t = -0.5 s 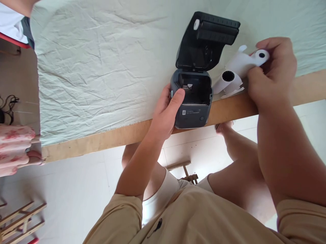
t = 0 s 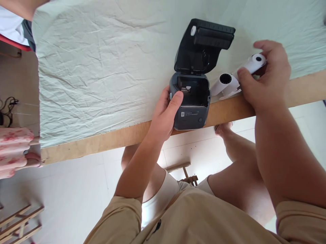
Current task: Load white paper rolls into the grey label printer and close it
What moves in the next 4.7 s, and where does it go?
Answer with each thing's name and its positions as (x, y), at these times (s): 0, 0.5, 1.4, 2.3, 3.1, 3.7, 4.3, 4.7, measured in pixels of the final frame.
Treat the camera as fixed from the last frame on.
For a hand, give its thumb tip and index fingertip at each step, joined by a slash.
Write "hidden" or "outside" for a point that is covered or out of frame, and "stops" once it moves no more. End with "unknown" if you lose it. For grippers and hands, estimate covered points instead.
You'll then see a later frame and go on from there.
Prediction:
white paper roll with narrow core: (252, 66) (251, 69) (192, 97) (196, 112) (194, 113) (194, 98) (227, 86) (237, 78)
left hand: (180, 87)/(184, 86) (181, 87)/(185, 87) (182, 88)/(185, 88) (198, 113)/(180, 81) (164, 83)/(182, 91) (176, 84)/(187, 95) (182, 88)/(184, 92) (180, 89)/(185, 92)
right hand: (236, 75)/(247, 48) (239, 82)/(243, 59) (197, 99)/(193, 107) (213, 102)/(222, 119) (196, 101)/(214, 111) (233, 82)/(248, 94) (212, 97)/(210, 79) unknown

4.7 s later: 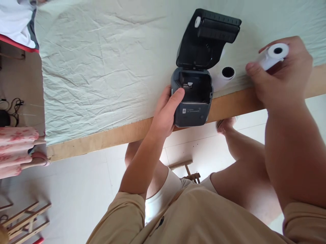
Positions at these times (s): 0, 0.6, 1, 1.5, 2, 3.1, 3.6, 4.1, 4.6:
white paper roll with wide black core: (224, 77) (219, 78) (224, 82) (223, 82) (219, 83) (192, 93) (195, 96) (196, 109) (195, 108)
white paper roll with narrow core: (240, 69) (254, 59) stops
left hand: (181, 84)/(186, 86) (182, 82)/(187, 86) (182, 83)/(187, 86) (181, 83)/(187, 86) (181, 81)/(188, 85) (186, 85)/(183, 80) (200, 107)/(182, 74) (195, 92)/(183, 82) (192, 84)/(189, 82)

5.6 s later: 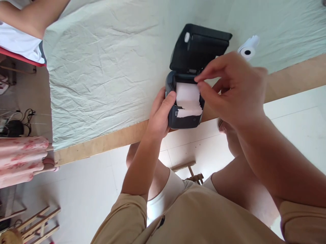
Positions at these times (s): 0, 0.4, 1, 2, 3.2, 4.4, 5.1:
white paper roll with wide black core: (188, 94) (191, 99) (318, 41) (280, 49) stops
white paper roll with narrow core: (246, 54) (246, 54) (246, 54) (219, 78) (213, 74) (187, 99) (187, 109)
left hand: (171, 84)/(180, 89) (177, 87)/(184, 95) (171, 83)/(178, 89) (172, 84)/(179, 89) (177, 87)/(178, 89) (190, 105)/(168, 76) (179, 85)/(179, 84)
right hand: (201, 82)/(207, 81) (196, 103)/(184, 90) (285, 43)/(295, 33) (214, 87)/(212, 72) (206, 88)/(211, 63) (203, 90)/(215, 43) (189, 97)/(188, 69)

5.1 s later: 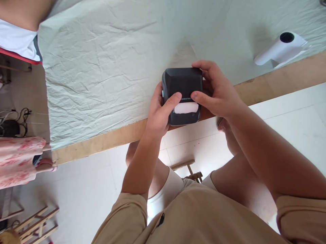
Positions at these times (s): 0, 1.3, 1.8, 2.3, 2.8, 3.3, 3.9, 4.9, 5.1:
white paper roll with wide black core: (279, 49) (279, 49) (279, 49) (279, 49) (279, 49) (278, 46) (252, 61) (258, 47) (191, 82)
white paper roll with narrow core: (186, 107) (189, 90) (189, 96) (234, 64) (214, 67) stops
left hand: (178, 83)/(178, 83) (178, 82)/(182, 93) (176, 81)/(183, 93) (162, 77)/(177, 92) (159, 76)/(178, 93) (161, 77)/(178, 91) (158, 78)/(178, 93) (162, 79)/(179, 92) (163, 81)/(177, 93)
right hand: (188, 96)/(187, 68) (195, 90)/(198, 95) (191, 93)/(193, 97) (211, 73)/(226, 66) (207, 85)/(214, 58) (261, 65)/(277, 30) (240, 79)/(255, 37) (223, 72)/(254, 15) (194, 87)/(190, 88)

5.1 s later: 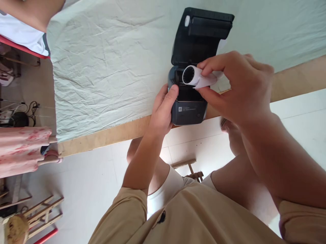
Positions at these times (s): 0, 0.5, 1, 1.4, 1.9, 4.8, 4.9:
grey label printer with hinged lid: (188, 91) (187, 91) (191, 92) (191, 95) (191, 95) (187, 89) (186, 84)
white paper roll with wide black core: (199, 77) (186, 91) (193, 94) (192, 110) (193, 111) (190, 101) (190, 101)
left hand: (170, 76)/(182, 90) (189, 93)/(170, 72) (191, 103)/(174, 69) (192, 86)/(184, 85) (187, 83)/(185, 86) (168, 77)/(179, 80) (164, 75)/(179, 78)
right hand: (201, 83)/(197, 84) (191, 106)/(189, 107) (235, 65)/(237, 43) (202, 96)/(216, 99) (203, 96)/(214, 97) (194, 96)/(228, 84) (209, 65)/(237, 75)

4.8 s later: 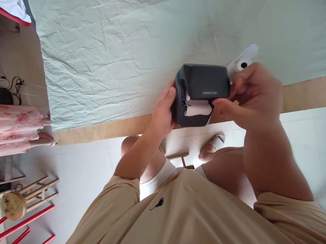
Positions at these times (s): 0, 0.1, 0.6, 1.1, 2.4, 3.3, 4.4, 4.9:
white paper roll with wide black core: (198, 108) (198, 108) (202, 97) (300, 56) (287, 58) stops
white paper roll with narrow core: (238, 68) (238, 68) (238, 68) (238, 68) (231, 74) (202, 90) (198, 113) (197, 110)
left hand: (178, 78)/(188, 83) (175, 77)/(189, 81) (187, 84)/(194, 80) (188, 81)/(194, 80) (187, 82)/(193, 81) (191, 82)/(192, 81) (201, 97)/(190, 80) (176, 77)/(191, 80)
right hand: (204, 105)/(238, 95) (226, 78)/(250, 90) (202, 101)/(196, 89) (261, 65)/(274, 55) (223, 85)/(226, 55) (211, 91)/(205, 92) (202, 100)/(203, 70) (202, 99)/(207, 64)

